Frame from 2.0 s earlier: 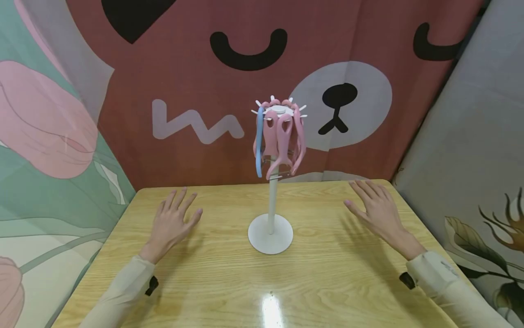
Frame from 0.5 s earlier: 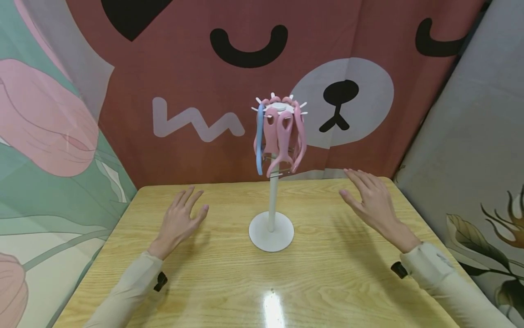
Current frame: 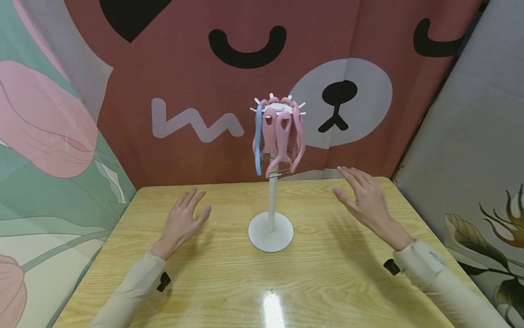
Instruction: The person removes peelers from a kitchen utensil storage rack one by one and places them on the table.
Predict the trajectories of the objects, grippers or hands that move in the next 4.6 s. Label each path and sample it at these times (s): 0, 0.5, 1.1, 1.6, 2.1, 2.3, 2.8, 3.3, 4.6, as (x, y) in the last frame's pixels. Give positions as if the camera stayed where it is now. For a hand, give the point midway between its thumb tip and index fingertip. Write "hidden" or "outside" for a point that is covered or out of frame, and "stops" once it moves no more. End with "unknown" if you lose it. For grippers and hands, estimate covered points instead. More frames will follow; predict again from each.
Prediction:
left hand: (209, 201) (212, 201) (217, 202) (223, 200) (226, 200) (228, 200) (235, 202) unknown
right hand: (340, 180) (337, 178) (335, 175) (332, 171) (327, 165) (325, 163) (321, 157) (317, 154) (304, 143)

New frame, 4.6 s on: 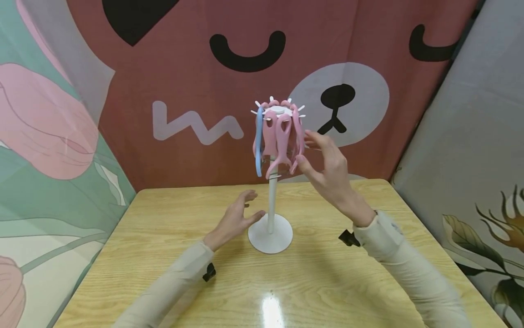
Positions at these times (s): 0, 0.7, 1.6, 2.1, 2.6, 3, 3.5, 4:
left hand: (262, 201) (273, 197) (279, 196) stops

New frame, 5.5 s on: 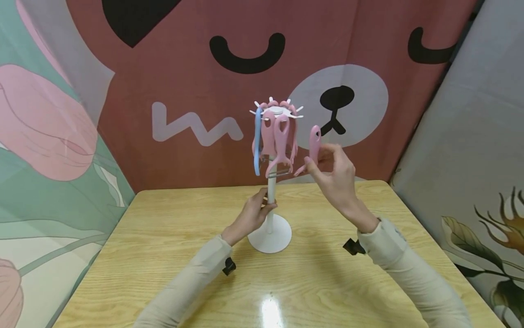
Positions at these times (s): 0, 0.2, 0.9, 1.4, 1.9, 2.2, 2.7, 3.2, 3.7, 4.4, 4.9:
pink peeler: (313, 155) (312, 156) (311, 160) (309, 163) (307, 167) (307, 170) (307, 174) (306, 178) (305, 181) (305, 187) (304, 191)
right hand: (313, 155) (313, 157) (312, 161) (311, 165) (309, 168) (309, 172) (309, 176) (308, 180) (308, 182) (307, 188) (307, 193)

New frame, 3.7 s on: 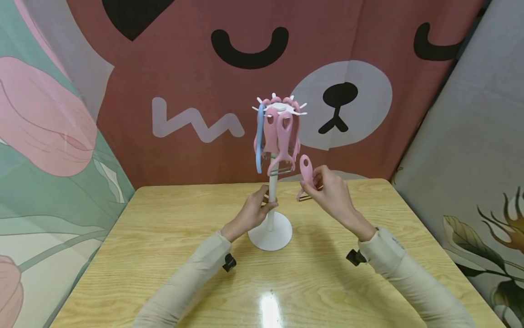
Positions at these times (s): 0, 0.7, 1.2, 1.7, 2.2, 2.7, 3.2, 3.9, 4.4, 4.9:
pink peeler: (307, 179) (307, 185) (306, 190) (303, 196) (302, 201) (301, 206) (300, 214) (299, 223) (299, 227) (299, 230)
right hand: (310, 180) (309, 187) (308, 191) (306, 198) (304, 202) (304, 207) (303, 215) (302, 223) (301, 227) (301, 231)

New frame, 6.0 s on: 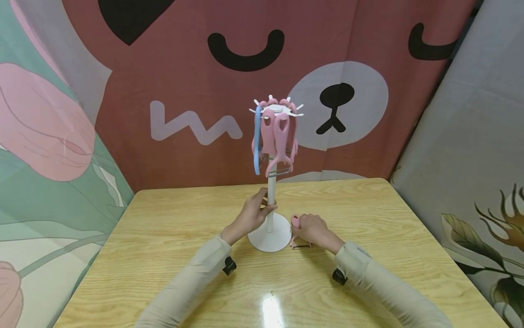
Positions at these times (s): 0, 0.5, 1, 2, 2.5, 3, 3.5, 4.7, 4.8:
right hand: (299, 231) (301, 228) (301, 223) (296, 214) (298, 207) (300, 197) (299, 191) (307, 166) (307, 165)

